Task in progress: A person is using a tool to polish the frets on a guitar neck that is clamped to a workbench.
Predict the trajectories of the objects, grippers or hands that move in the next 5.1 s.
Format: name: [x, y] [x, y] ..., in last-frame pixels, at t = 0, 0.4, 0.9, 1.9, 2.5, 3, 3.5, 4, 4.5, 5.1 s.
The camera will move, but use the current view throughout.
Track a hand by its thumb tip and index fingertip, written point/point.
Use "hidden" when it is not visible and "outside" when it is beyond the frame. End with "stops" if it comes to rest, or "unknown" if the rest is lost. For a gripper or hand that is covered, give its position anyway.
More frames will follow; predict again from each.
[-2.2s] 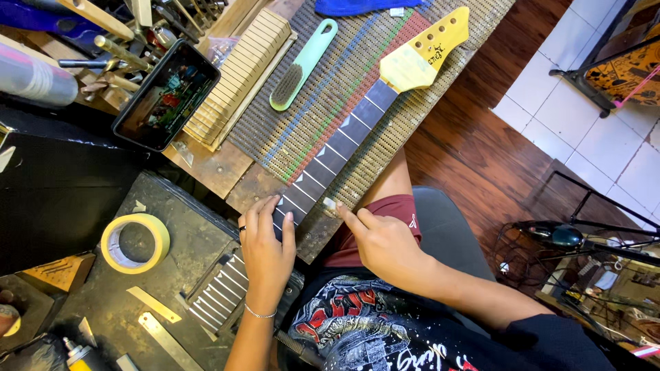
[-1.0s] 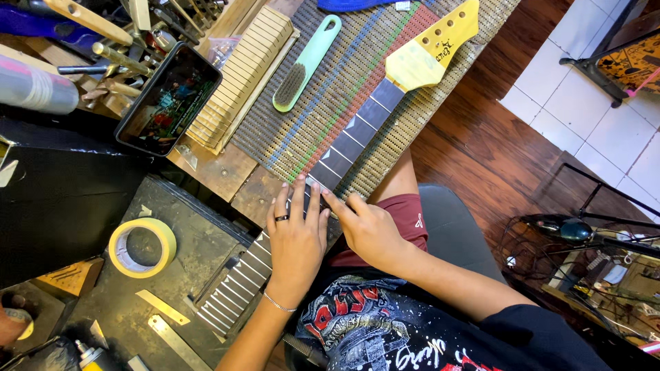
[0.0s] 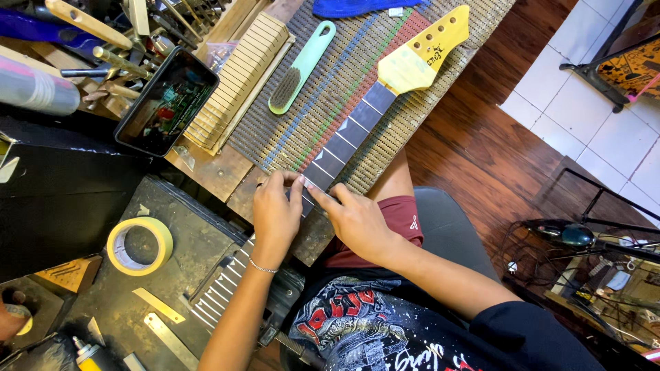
small metal fret file: [304, 181] [298, 175] [297, 177] [292, 172] [304, 181] [297, 174] [302, 181] [298, 178] [305, 188] [292, 186]
left hand: [302, 180]/[297, 180] [296, 173]/[292, 175] [288, 212]/[270, 192] [293, 210]/[278, 192] [291, 204]/[283, 193] [294, 211]/[286, 199] [289, 215]/[282, 201] [291, 216]/[285, 204] [290, 213]/[285, 202] [290, 211]/[286, 198]
right hand: [328, 206]/[310, 190] [324, 203]/[305, 183] [327, 207]/[305, 184] [321, 206]/[302, 182] [327, 206]/[307, 181] [321, 203]/[304, 181] [329, 211]/[306, 189] [329, 211]/[307, 189] [328, 216]/[311, 194] [315, 215]/[297, 191]

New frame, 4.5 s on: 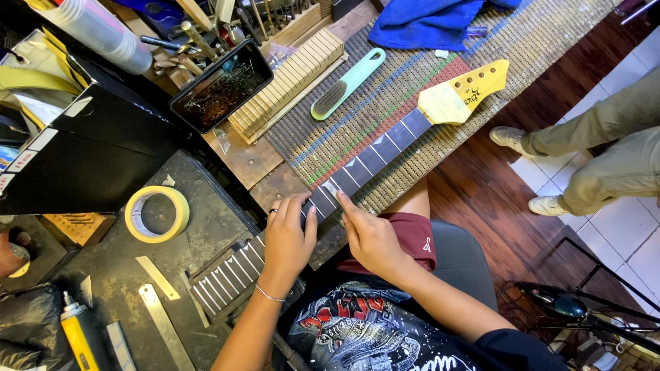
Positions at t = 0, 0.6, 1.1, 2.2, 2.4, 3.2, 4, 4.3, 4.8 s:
small metal fret file: [331, 189] [318, 185] [315, 181] [324, 190] [321, 187] [319, 179] [324, 192] [315, 182] [328, 191]
right hand: [347, 220]/[337, 195] [333, 217]/[322, 191] [335, 219]/[321, 186] [348, 225]/[327, 197] [340, 222]/[326, 194] [338, 220]/[327, 186] [344, 226]/[329, 196] [336, 221]/[322, 192] [346, 226]/[332, 194]

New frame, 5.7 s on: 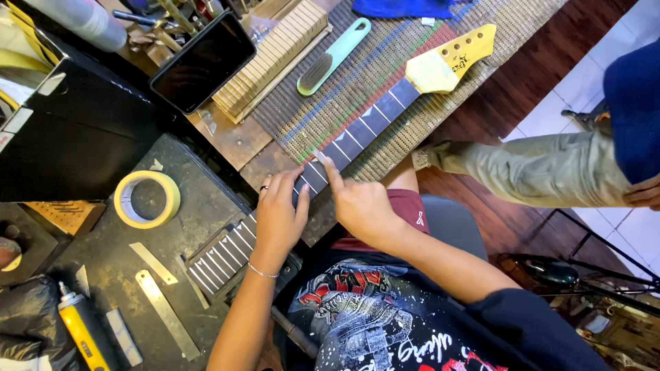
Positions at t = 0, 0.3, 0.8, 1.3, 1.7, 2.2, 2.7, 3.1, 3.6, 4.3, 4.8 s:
small metal fret file: [320, 156] [346, 178] [317, 167] [313, 164] [347, 179] [333, 169] [319, 165] [317, 166] [324, 171] [312, 161] [323, 176]
left hand: [305, 190]/[302, 174] [306, 190]/[303, 175] [306, 188]/[304, 173] [315, 189]/[316, 170] [315, 188]/[318, 169] [315, 189]/[314, 168] [311, 179]/[297, 140] [372, 199]/[385, 177] [298, 207]/[289, 183] stops
right hand: [343, 199]/[330, 163] [365, 213]/[350, 188] [333, 198]/[326, 173] [336, 202]/[321, 170] [363, 204]/[350, 178] [351, 196]/[336, 172] [342, 202]/[326, 169] [338, 198]/[330, 178] [344, 205]/[329, 174] [340, 195]/[316, 170] [350, 207]/[326, 182]

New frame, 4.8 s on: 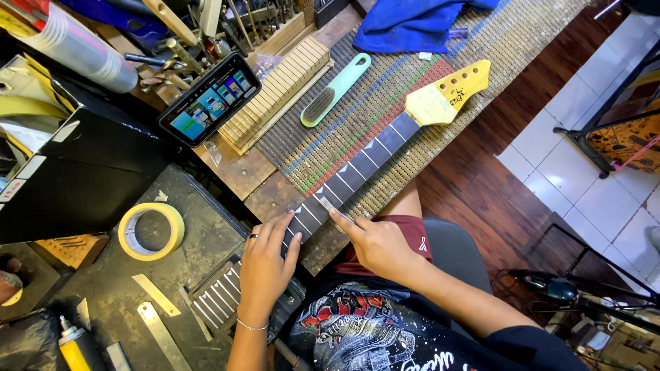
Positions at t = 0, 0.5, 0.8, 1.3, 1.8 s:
small metal fret file: [326, 204] [320, 192] [328, 193] [323, 183] [318, 183]
right hand: [352, 234]/[329, 211] [344, 226]/[324, 202] [348, 226]/[330, 201] [340, 216]/[326, 184] [343, 221]/[326, 193]

